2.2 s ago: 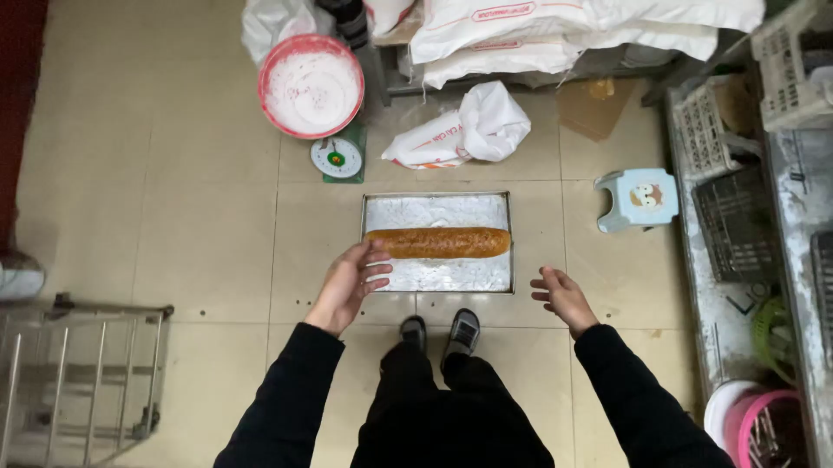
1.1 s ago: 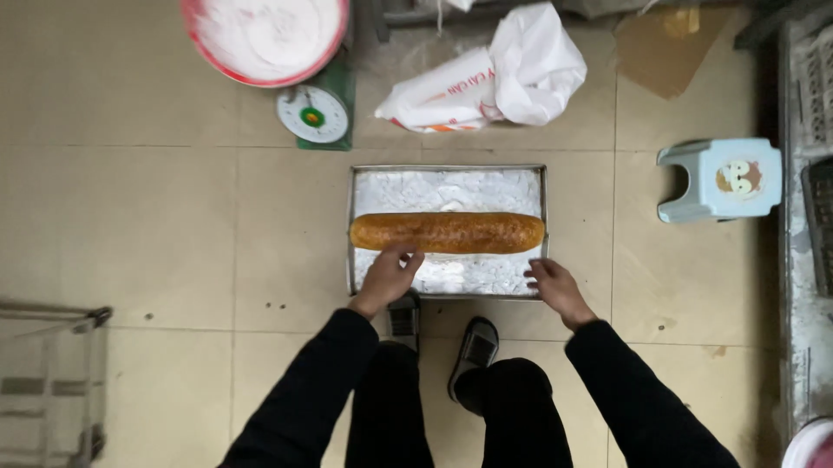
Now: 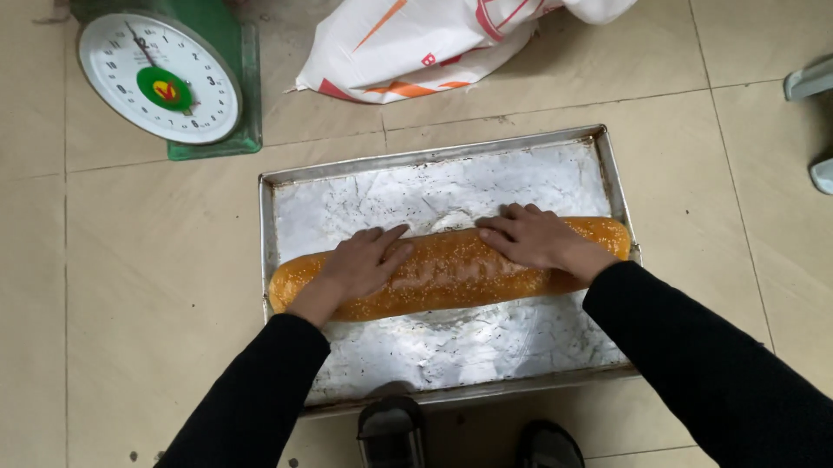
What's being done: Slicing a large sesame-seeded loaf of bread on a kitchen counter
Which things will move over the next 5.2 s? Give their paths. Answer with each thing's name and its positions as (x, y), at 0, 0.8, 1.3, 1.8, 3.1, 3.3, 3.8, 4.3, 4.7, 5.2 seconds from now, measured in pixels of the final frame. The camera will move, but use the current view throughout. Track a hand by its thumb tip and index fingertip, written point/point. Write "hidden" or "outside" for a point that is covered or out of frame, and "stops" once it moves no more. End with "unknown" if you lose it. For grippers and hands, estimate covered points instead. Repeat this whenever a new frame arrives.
left hand: (412, 243)/(405, 230) (425, 257)/(412, 237) (425, 260)/(417, 231) (341, 322)/(342, 320) (339, 279)/(353, 287) (360, 308)/(376, 307) (403, 224)/(394, 228) (406, 272)/(394, 247) (353, 286)/(354, 285) (325, 283)/(330, 291)
right hand: (473, 231)/(480, 224) (475, 237)/(482, 231) (489, 243)/(494, 228) (591, 291)/(585, 301) (609, 260)/(583, 275) (575, 293)/(551, 308) (502, 205)/(514, 209) (538, 229)/(545, 238) (631, 257)/(613, 272) (628, 268)/(588, 287)

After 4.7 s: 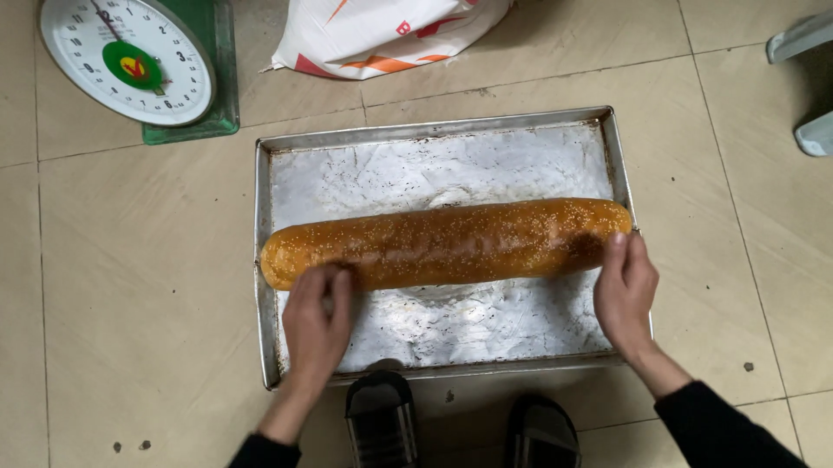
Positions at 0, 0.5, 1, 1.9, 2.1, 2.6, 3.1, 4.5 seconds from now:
large sesame-seeded loaf: (446, 243) (448, 245) (448, 221) (458, 208) (482, 203) outside hidden outside
left hand: (344, 275)/(345, 274) (316, 274)/(323, 283) (299, 242)/(328, 264) (272, 199)/(300, 199) (230, 183)/(276, 182) outside outside outside
right hand: (622, 235)/(605, 251) (620, 246)/(581, 270) (617, 203)/(575, 235) (703, 205)/(620, 201) (831, 209)/(697, 194) outside unknown

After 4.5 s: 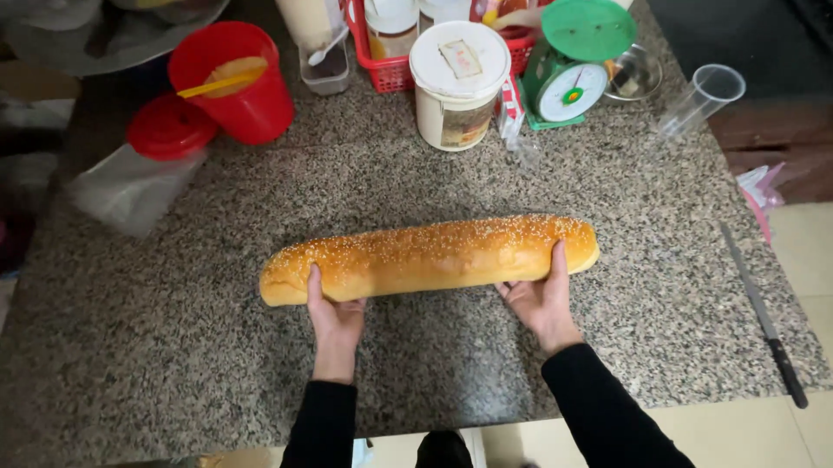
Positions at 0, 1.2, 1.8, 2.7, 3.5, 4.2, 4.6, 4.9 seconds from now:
large sesame-seeded loaf: (429, 257) (439, 271) (439, 271) (410, 277) stops
long black-handled bread knife: (761, 312) (738, 306) (492, 272) (280, 323) (286, 320) stops
left hand: (313, 262)/(329, 262) (557, 302)/(559, 298) (494, 322)/(484, 306) (286, 370)/(279, 363) (289, 364)/(283, 355) (293, 365)/(286, 354) stops
right hand: (563, 240)/(527, 245) (748, 364)/(773, 359) (503, 305)/(503, 295) (306, 307)/(312, 266) (281, 316)/(288, 249) (283, 312)/(288, 254) stops

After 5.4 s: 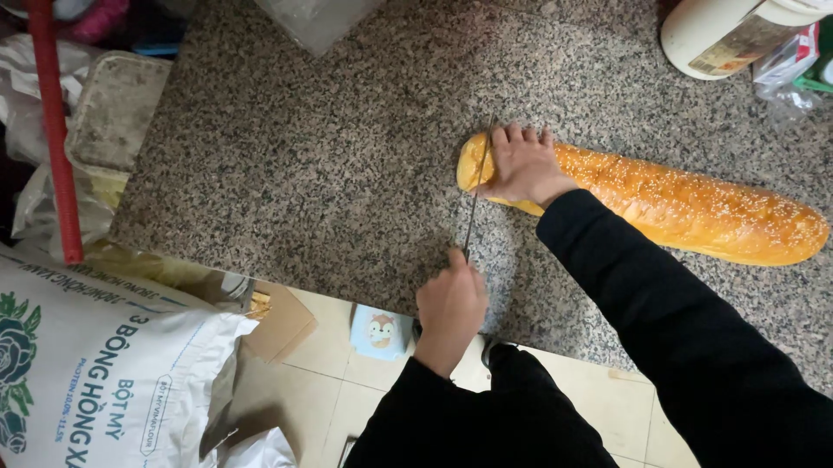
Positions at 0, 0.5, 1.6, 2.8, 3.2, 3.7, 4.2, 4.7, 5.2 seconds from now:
long black-handled bread knife: (471, 216) (471, 214) (465, 229) (462, 225) (459, 232) (458, 236) (458, 241) (403, 302) (415, 248)
bread end slice: hidden hidden hidden hidden hidden hidden hidden (453, 179) (553, 180)
left hand: (475, 271)/(455, 253) (475, 268)/(457, 254) (471, 282)/(453, 275) (462, 277)/(446, 263) (467, 290)/(446, 276) (461, 293)/(441, 277) (460, 294)/(451, 299) (401, 358)/(399, 357) (416, 313)/(413, 311)
right hand: (472, 192)/(494, 137) (470, 197)/(494, 135) (471, 201)/(493, 133) (467, 202)/(490, 131) (467, 201)/(489, 131) (469, 201)/(488, 132) (474, 200)/(489, 135) (454, 185)/(442, 151) (553, 181)/(546, 172)

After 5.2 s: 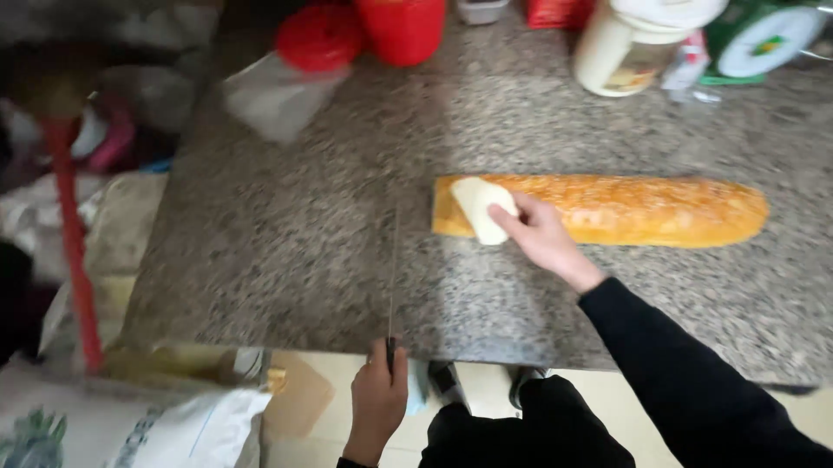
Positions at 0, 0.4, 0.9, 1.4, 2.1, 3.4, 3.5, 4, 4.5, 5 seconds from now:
long black-handled bread knife: (392, 292) (540, 261) (733, 253) (739, 251) (792, 254) (788, 252) (789, 252) (783, 253) (782, 261) (777, 263)
bread end slice: (484, 209) outside outside outside stops
left hand: (401, 353)/(401, 352) (536, 319)/(529, 313) (737, 319)/(715, 308) (740, 312)/(718, 301) (832, 304)/(799, 303) (825, 303)/(786, 298) (827, 303)/(786, 297) (818, 304)/(777, 299) (822, 316)/(777, 306) (823, 318)/(779, 311)
right hand: (493, 209)/(489, 202) (819, 221)/(800, 224) outside outside (780, 236)/(782, 196) (765, 233)/(768, 197) (765, 233)/(768, 197) (767, 233)/(771, 198) (768, 234)/(770, 200) (764, 235)/(763, 201)

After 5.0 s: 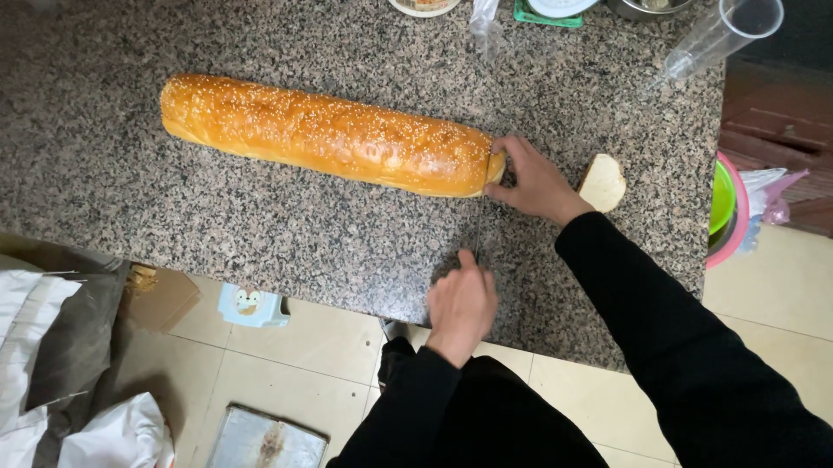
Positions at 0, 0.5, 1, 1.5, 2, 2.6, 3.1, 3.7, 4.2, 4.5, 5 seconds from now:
long black-handled bread knife: (479, 218) (479, 211) (476, 228) (473, 234) (475, 217) (471, 234) (471, 239) (474, 227) (465, 269) (468, 260) (420, 290)
left hand: (491, 277)/(474, 266) (490, 269)/(471, 256) (485, 290)/(467, 276) (479, 290)/(463, 281) (483, 270)/(470, 266) (481, 294)/(467, 290) (481, 301)/(459, 291) (471, 281)/(468, 276) (461, 329)/(453, 319) (465, 314)/(459, 312) (408, 363)/(402, 351)
right hand: (482, 189)/(493, 153) (483, 191)/(492, 155) (483, 191)/(493, 153) (484, 192)/(492, 155) (484, 194)/(491, 155) (481, 193)/(491, 155) (482, 195)/(493, 156) (489, 195)/(498, 159) (489, 196)/(500, 161) (485, 202)/(500, 164) (518, 175)/(529, 167)

